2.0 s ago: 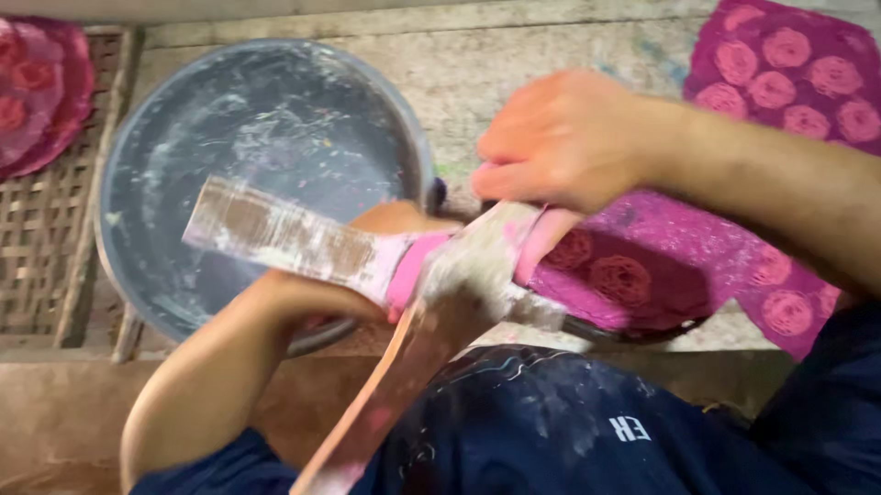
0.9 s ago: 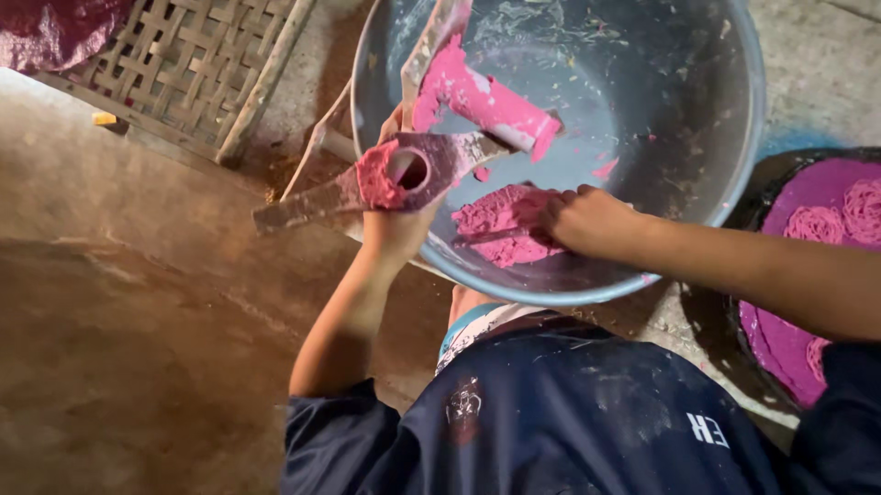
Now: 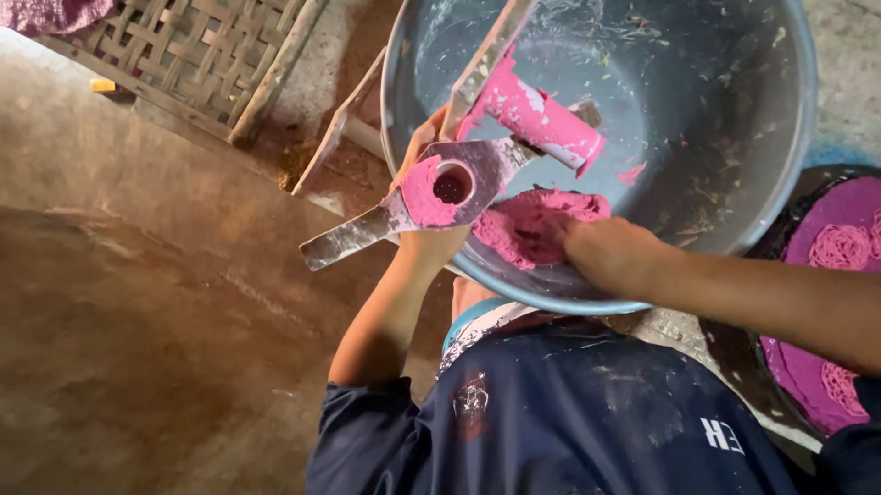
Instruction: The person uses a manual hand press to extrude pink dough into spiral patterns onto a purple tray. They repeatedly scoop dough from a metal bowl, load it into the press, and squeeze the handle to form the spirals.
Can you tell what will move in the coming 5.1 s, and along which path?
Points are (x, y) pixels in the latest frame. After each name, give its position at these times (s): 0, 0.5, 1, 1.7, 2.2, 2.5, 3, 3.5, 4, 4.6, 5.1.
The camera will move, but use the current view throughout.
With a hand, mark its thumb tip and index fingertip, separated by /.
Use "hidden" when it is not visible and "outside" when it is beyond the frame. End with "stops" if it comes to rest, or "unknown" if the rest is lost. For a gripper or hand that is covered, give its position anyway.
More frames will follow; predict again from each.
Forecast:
wooden hand dough press: (461, 165) (523, 148) (561, 147) (591, 131) (554, 135) (524, 133) (489, 100) (486, 77) (420, 32) outside outside
thin dough spatula: (544, 234) (648, 192) (615, 151) (671, 145) (591, 145) (646, 118) (618, 127) (565, 128) (546, 185) (488, 204) (488, 204)
left hand: (497, 171)/(462, 104) (542, 169)/(523, 82) (575, 190)/(568, 170) (586, 174)/(600, 140) (569, 163)/(564, 116) (543, 148)/(520, 67) (496, 133)/(502, 68) (500, 111)/(465, 33) (439, 88)/(430, 49) (772, 336)/(795, 294) outside
right hand: (575, 253)/(564, 243) (722, 219)/(675, 213) (734, 176)/(709, 165) (671, 191)/(673, 165) (709, 177)/(682, 156) (785, 160)/(744, 132) (734, 172)/(669, 134) (611, 181)/(595, 130) (594, 224)/(569, 193) outside outside

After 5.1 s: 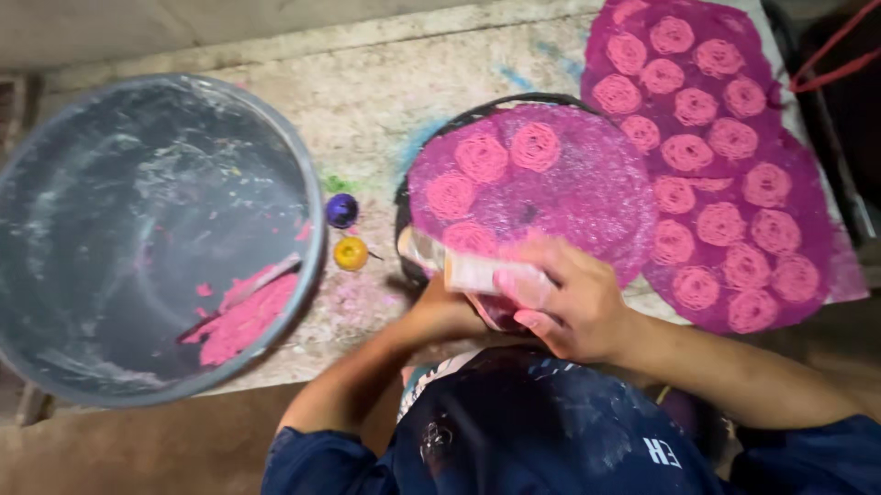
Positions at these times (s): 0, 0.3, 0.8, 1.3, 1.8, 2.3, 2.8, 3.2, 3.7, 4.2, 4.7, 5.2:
wooden hand dough press: (489, 279) (582, 184) (553, 167) (541, 160) (536, 147) (560, 147) (625, 137) (656, 171) (605, 189) (601, 184) (612, 184) (630, 170)
left hand: (529, 329)/(533, 290) (552, 243)/(575, 150) (459, 96)/(478, 97) (450, 92)/(467, 95) (438, 86)/(463, 89) (464, 96)/(508, 91) (478, 202)/(495, 176) (527, 167)/(532, 136) (509, 99)/(537, 120) (506, 100)/(532, 116) (519, 104)/(543, 122) (565, 146)/(584, 170)
right hand: (522, 319)/(507, 272) (664, 212)/(592, 234) (610, 187)/(595, 238) (584, 177)/(592, 225) (577, 166)/(588, 218) (602, 162)/(605, 208) (661, 165)/(630, 194) (700, 200)/(646, 220) (648, 204)/(651, 262) (647, 199)/(660, 260) (661, 196)/(672, 251) (674, 191)/(665, 214)

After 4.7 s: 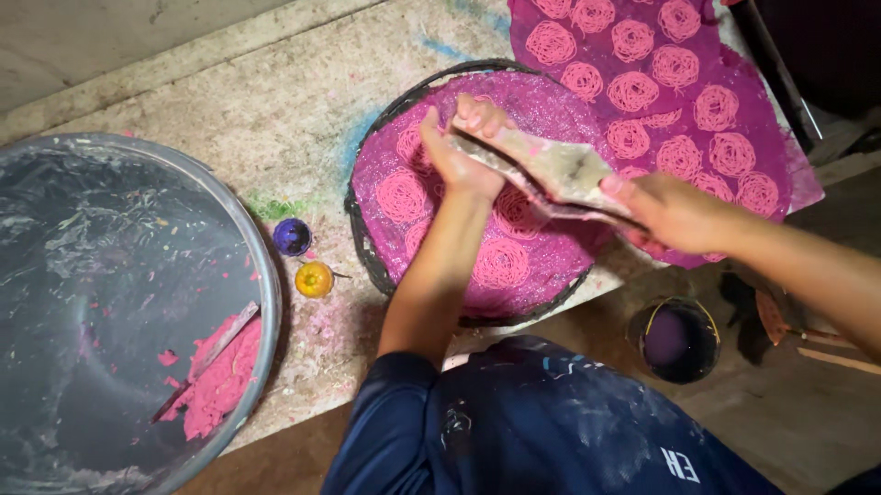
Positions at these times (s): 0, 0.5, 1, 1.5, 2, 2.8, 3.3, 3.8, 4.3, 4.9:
wooden hand dough press: (553, 176) (571, 150) (650, 130) (602, 151) (547, 125) (541, 112) (552, 93) (605, 65) (703, 148) (265, 340)
left hand: (429, 103)/(461, 120) (494, 131)/(523, 148) (524, 204)/(550, 177) (504, 106)/(529, 78) (452, 60)/(464, 80) (434, 50)/(446, 75) (459, 53)/(515, 63) (493, 151)/(500, 130) (449, 198)/(458, 163) outside
right hand: (609, 181)/(632, 233) (622, 167)/(617, 188) (701, 165)/(652, 185) (657, 167)/(631, 209) (592, 128)/(608, 164) (587, 111)/(605, 147) (603, 99)/(607, 112) (650, 90)/(631, 110) (724, 186)/(646, 211) (301, 374)/(306, 354)

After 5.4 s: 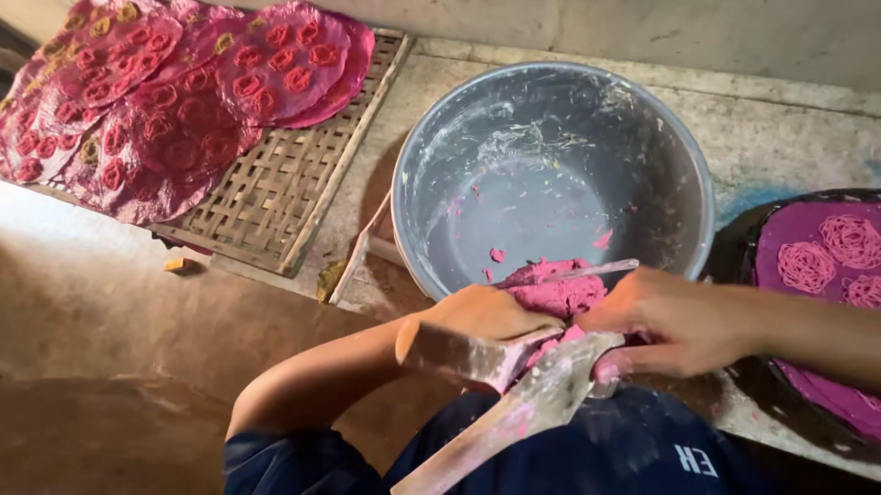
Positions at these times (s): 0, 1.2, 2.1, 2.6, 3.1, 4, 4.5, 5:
wooden hand dough press: (530, 374) (536, 267) (464, 239) (463, 250) (473, 245) (504, 245) (479, 218) (462, 187)
thin dough spatula: (571, 274) (571, 274) (578, 282) hidden hidden (614, 244) (582, 231) (545, 193)
lump of pink dough: (555, 289) (555, 289) (555, 289) (530, 296) (532, 296) (543, 303) stops
left hand: (530, 376)/(552, 344) (525, 312)/(534, 299) (480, 282)/(480, 273) (491, 274)/(476, 251) (497, 256)/(469, 219) (509, 273)/(500, 201) (497, 238)/(480, 190) (479, 209)/(454, 162)
right hand: (600, 383)/(593, 355) (651, 286)/(612, 274) (583, 264)/(574, 254) (575, 285)/(559, 266) (582, 298)/(586, 299) (640, 250)/(620, 245) (637, 230)/(613, 220) (579, 211)/(564, 184)

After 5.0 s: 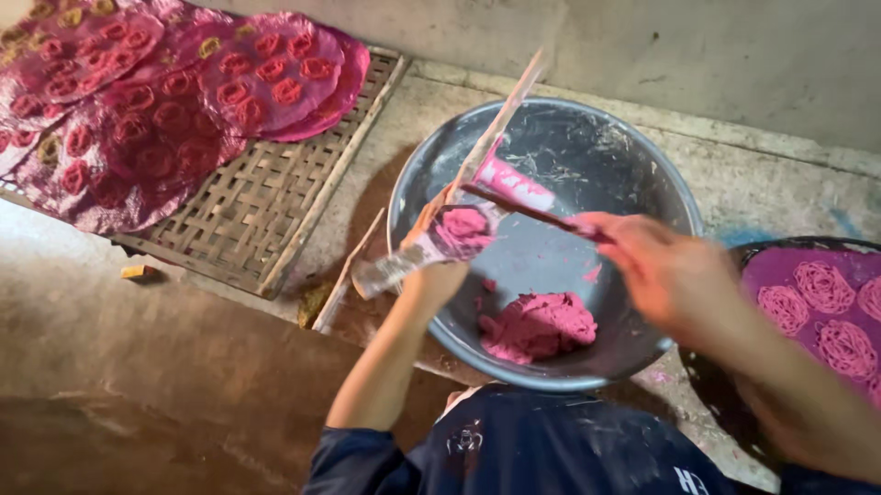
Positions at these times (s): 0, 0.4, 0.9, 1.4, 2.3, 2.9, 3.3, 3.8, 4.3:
wooden hand dough press: (468, 209) (471, 190) (469, 212) (472, 169) (725, 405) outside outside outside outside
thin dough spatula: (551, 220) (542, 227) (593, 165) (537, 200) (523, 284) stops
round black tray: (815, 351) (815, 351) (815, 351) (815, 351) (815, 351) (815, 351) (801, 377) (773, 369) (815, 355)
round purple sheet with pink dough spirals: (819, 346) (819, 346) (819, 346) (819, 346) (819, 346) (819, 346) (806, 378) (774, 373) (815, 357)
left hand: (485, 233)/(463, 183) (476, 213)/(466, 171) (455, 259)/(466, 236) (484, 219)/(487, 193) (680, 422)/(702, 384) (856, 480)/(845, 432) (699, 423)/(666, 370) (728, 267)/(710, 244) (797, 287)/(854, 291)
right hand: (600, 248)/(586, 219) (571, 267)/(560, 233) (640, 199)/(628, 162) (552, 220)/(544, 185) (842, 475)/(872, 459) outside outside outside outside

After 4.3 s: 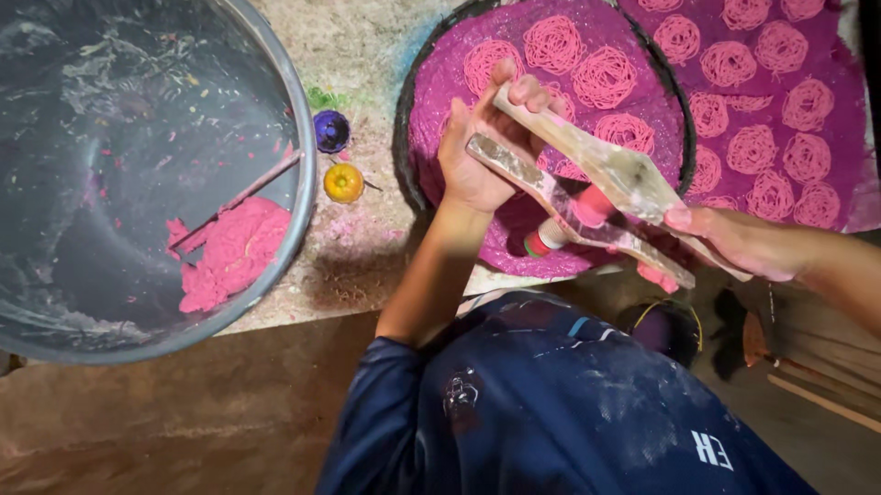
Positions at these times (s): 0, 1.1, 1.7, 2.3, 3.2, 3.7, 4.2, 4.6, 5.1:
wooden hand dough press: (599, 195) (581, 178) (566, 175) (587, 174) (382, 13) (309, 50) (330, 22) stops
round purple sheet with pink dough spirals: (546, 140) (546, 140) (546, 140) (546, 140) (546, 140) (546, 140) (568, 165) (558, 163) (568, 148)
left hand: (445, 104)/(506, 77) (446, 94)/(470, 102) (438, 82)/(464, 90) (472, 98)/(526, 115) (380, 273)/(384, 264) (403, 268)/(412, 240) (452, 142)/(441, 118) (451, 122)/(444, 113) (452, 94)/(445, 86)
right hand: (663, 209)/(636, 256) (633, 197)/(652, 247) (621, 196)/(630, 241) (645, 202)/(655, 241) (399, 71)/(402, 65) (355, 76)/(353, 33) (691, 168)/(709, 158) (686, 161)/(702, 156) (696, 151)/(706, 137)

